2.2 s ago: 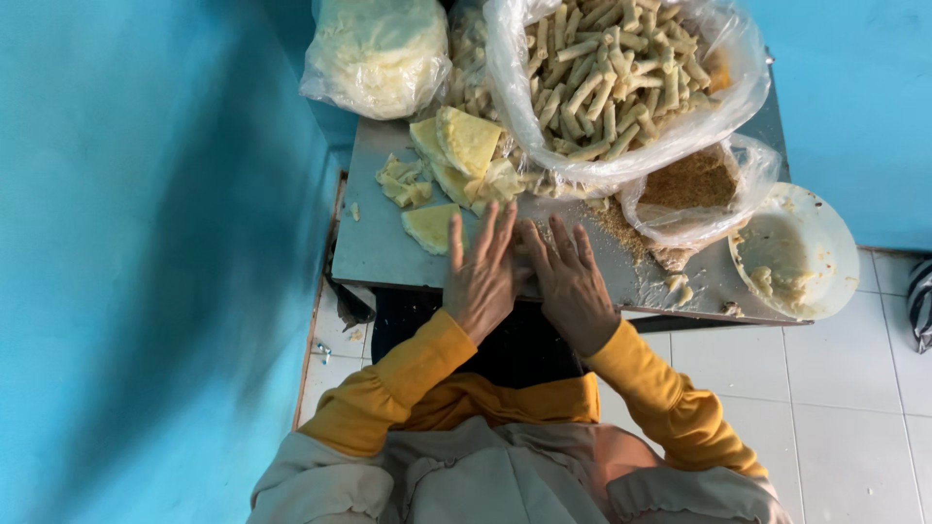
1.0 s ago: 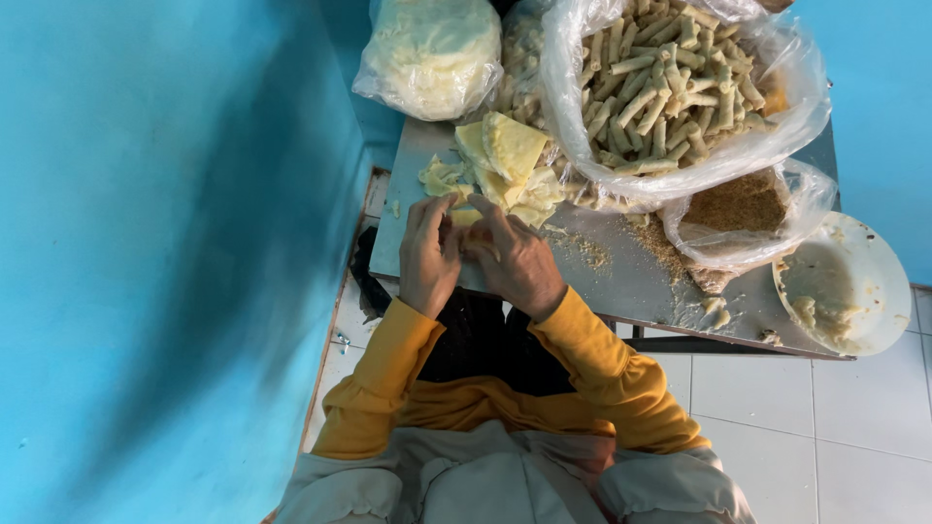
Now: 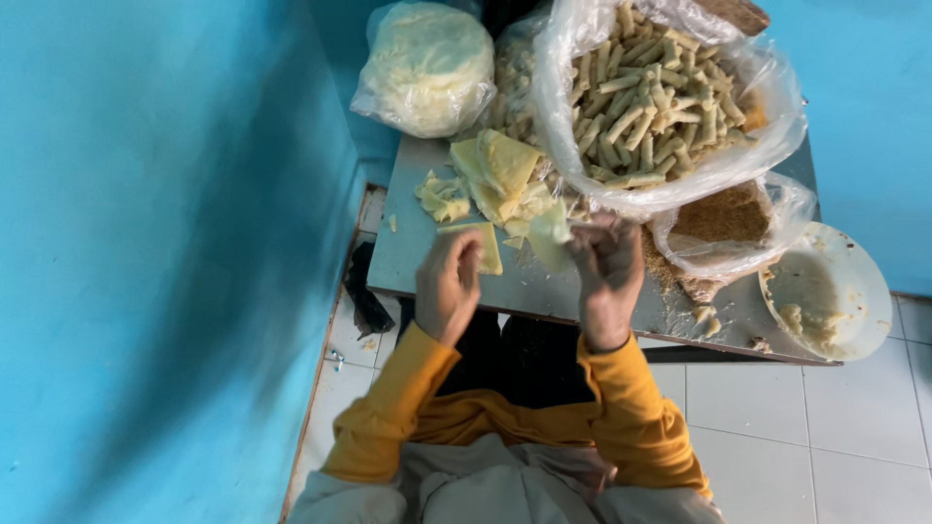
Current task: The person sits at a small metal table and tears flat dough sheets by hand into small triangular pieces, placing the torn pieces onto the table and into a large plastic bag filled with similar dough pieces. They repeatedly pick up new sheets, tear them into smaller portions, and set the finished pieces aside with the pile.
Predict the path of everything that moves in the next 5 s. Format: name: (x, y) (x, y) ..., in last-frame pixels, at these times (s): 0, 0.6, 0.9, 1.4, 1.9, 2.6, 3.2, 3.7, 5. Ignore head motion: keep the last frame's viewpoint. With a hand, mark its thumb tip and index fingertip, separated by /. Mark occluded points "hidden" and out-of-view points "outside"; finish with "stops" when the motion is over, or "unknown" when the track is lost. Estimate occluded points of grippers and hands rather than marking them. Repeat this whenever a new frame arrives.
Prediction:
thin dough wrapper: (550, 237) (551, 277) (599, 278) (567, 279) (552, 293) (548, 297) (642, 265) (561, 291) (557, 296)
left hand: (483, 252)/(482, 233) (520, 275)/(522, 271) (463, 243)/(462, 236) (552, 297)/(552, 282) (542, 292)/(549, 286) (552, 299)/(544, 297) (482, 241)/(480, 232) (533, 326)/(535, 308) (536, 321)/(535, 312)
right hand: (576, 243)/(592, 224) (584, 279)/(600, 257) (625, 275)/(634, 256) (588, 282)/(605, 259) (566, 300)/(585, 271) (572, 301)/(593, 270) (627, 276)/(664, 248) (670, 330)/(664, 300) (591, 293)/(570, 257)

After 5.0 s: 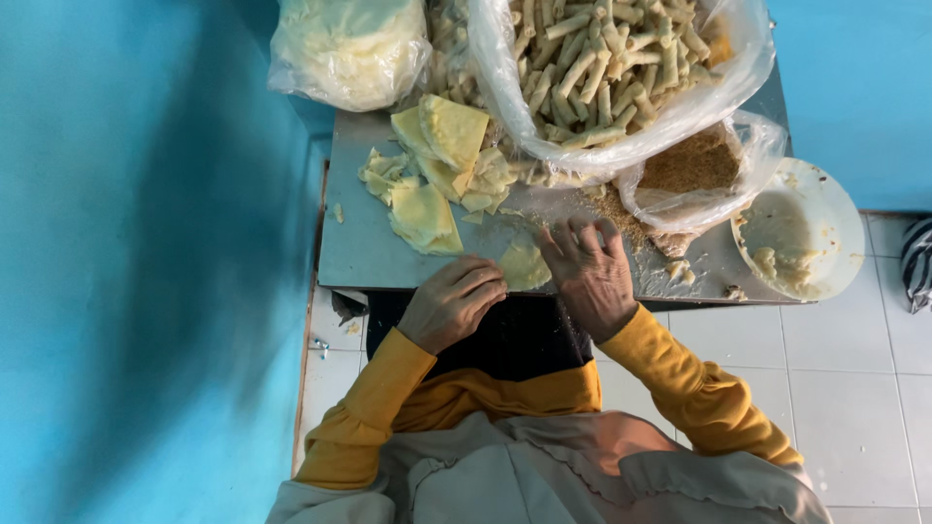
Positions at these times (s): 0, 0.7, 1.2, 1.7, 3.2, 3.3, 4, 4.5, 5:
left hand: (503, 295)/(501, 287) (505, 294)/(500, 287) (502, 291)/(494, 283) (501, 285)/(484, 276) (511, 291)/(516, 273) (512, 288)/(515, 275) (509, 286)/(514, 269) (511, 260)/(505, 251) (507, 268)/(504, 260)
right hand: (559, 258)/(533, 224) (685, 172)/(674, 157) (655, 185)/(667, 179) (588, 227)/(591, 202) (561, 262)/(551, 223) (558, 266)/(541, 228) (538, 267)/(527, 228) (535, 247)/(528, 207) (536, 252)/(530, 211)

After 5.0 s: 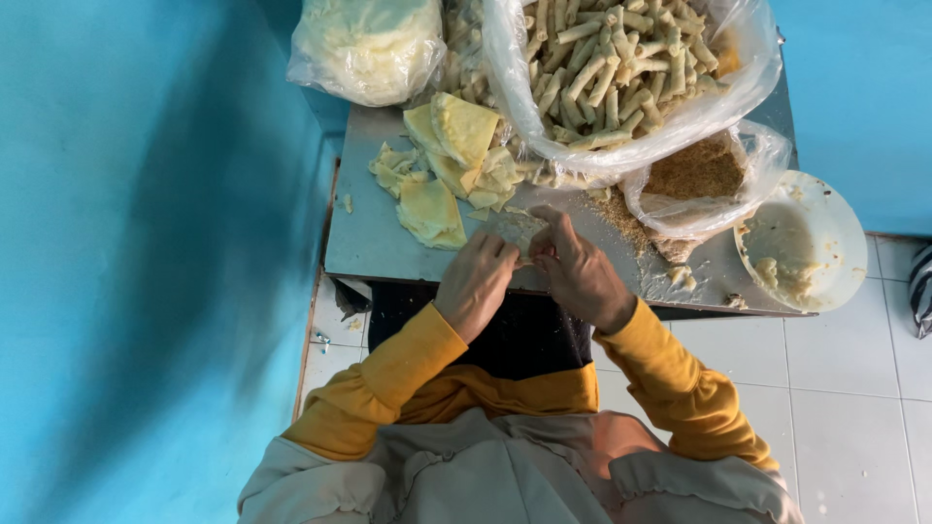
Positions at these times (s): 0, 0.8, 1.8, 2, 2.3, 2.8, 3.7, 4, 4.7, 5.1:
thin dough wrapper: (524, 262) (516, 235) hidden hidden hidden hidden hidden hidden hidden hidden
thin dough wrapper: hidden hidden (479, 242) (527, 261) (535, 263) (543, 260) (523, 256) (519, 266) (505, 267) (516, 266)
left hand: (512, 267)/(508, 259) (485, 235)/(470, 189) (421, 231)/(428, 196) (499, 270)/(491, 253) (514, 271)/(508, 265) (528, 269)/(519, 250) (504, 302)/(501, 276) (498, 291)/(499, 281) stops
right hand: (541, 252)/(536, 211) (528, 244)/(526, 197) (514, 243)/(503, 212) (558, 267)/(546, 238) (567, 271)/(554, 239) (567, 246)/(573, 208) (565, 281)/(550, 240) (573, 283)/(553, 246) (531, 280)/(492, 236) (568, 264)/(553, 212)

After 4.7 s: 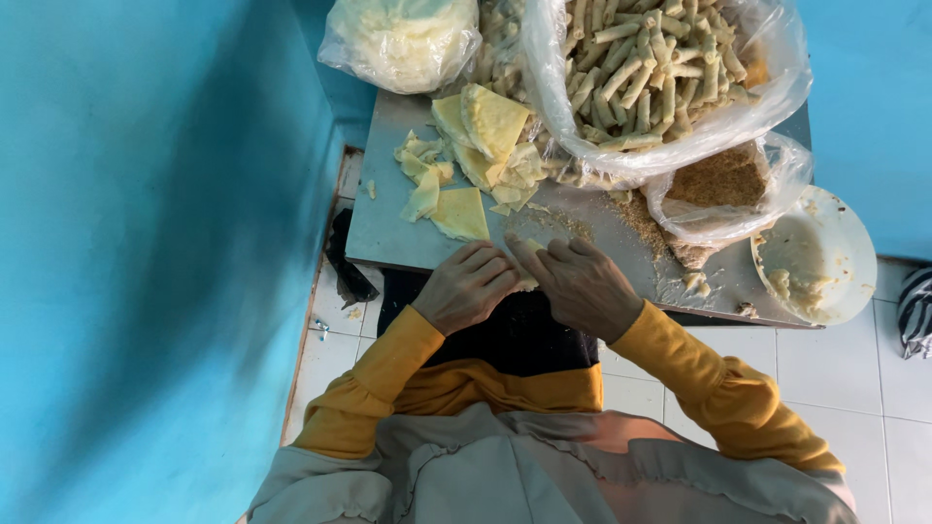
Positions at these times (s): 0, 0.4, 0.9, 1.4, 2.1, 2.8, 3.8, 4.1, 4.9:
right hand: (548, 278)/(514, 233) (587, 265)/(576, 212) (597, 287)/(559, 244) (598, 302)/(586, 289) (714, 335)/(682, 299) (562, 270)/(537, 231) (666, 177)/(673, 167) (655, 210)/(669, 197) (560, 264)/(559, 252)

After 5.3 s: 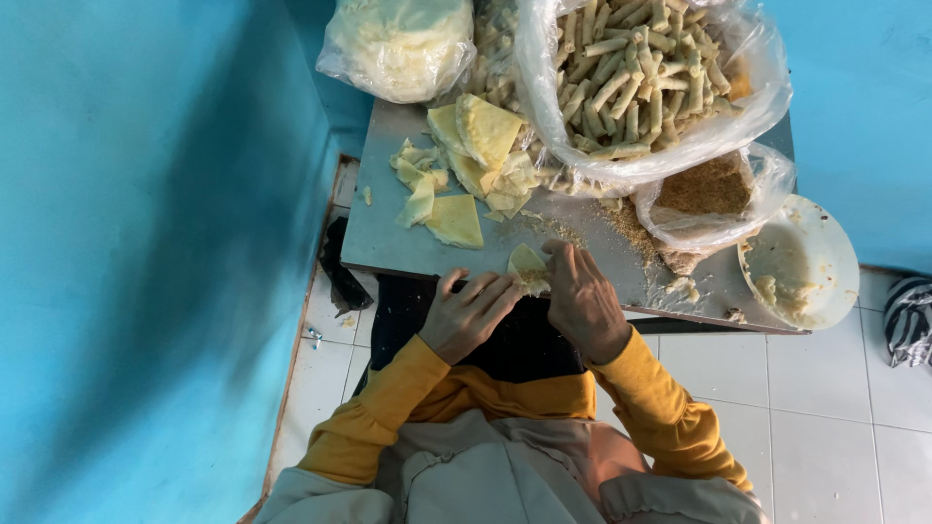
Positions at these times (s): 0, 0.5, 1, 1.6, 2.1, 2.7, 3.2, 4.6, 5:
small stack of yellow dough sheets: (453, 220) (453, 220) (453, 220) (453, 220) (453, 220) (453, 220) (453, 221) (472, 223) (455, 215)
thin dough wrapper: hidden hidden hidden hidden hidden hidden hidden (497, 220) (535, 222)
left hand: (506, 299)/(513, 287) (508, 294)/(514, 282) (509, 277)/(514, 266) (515, 266)/(508, 257) (506, 267)/(506, 257) (514, 282)/(510, 246) (425, 223)/(425, 188) (454, 222)/(451, 197) (470, 222)/(463, 199)
right hand: (555, 269)/(550, 249) (552, 280)/(544, 248) (528, 264)/(534, 220) (534, 254)/(528, 223) (540, 249)/(535, 227) (544, 284)/(532, 239) (586, 186)/(572, 168) (528, 224)/(534, 199) (560, 227)/(570, 203)

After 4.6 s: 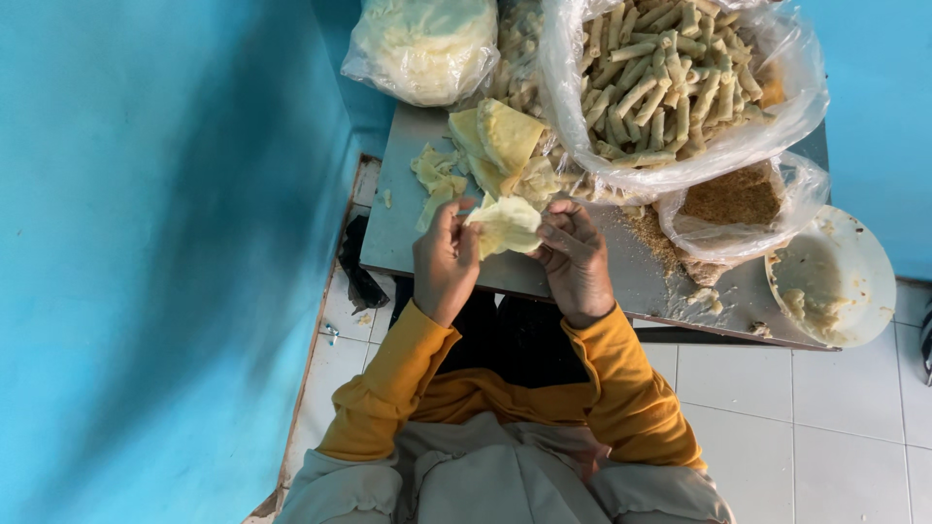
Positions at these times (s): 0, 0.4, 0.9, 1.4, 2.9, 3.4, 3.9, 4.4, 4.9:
small stack of yellow dough sheets: (492, 227) (475, 219) (453, 208) stops
thin dough wrapper: (517, 224) (556, 227) (547, 247) (539, 269) (572, 253) (589, 231) (552, 262) (549, 267) (544, 270)
left hand: (474, 226)/(472, 201) (490, 227)/(484, 205) (536, 268)/(539, 245) (532, 260)/(530, 256) (475, 239)/(477, 236) (441, 219)/(440, 207) (523, 303)/(521, 282) (524, 305)/(519, 287) (521, 300)/(518, 291)
right hand: (548, 230)/(555, 204) (581, 234)/(592, 210) (562, 257)/(576, 229) (560, 266)/(578, 240) (605, 273)/(617, 236) (583, 257)/(596, 236) (716, 329)/(689, 291) (702, 336)/(670, 306) (572, 274)/(543, 235)

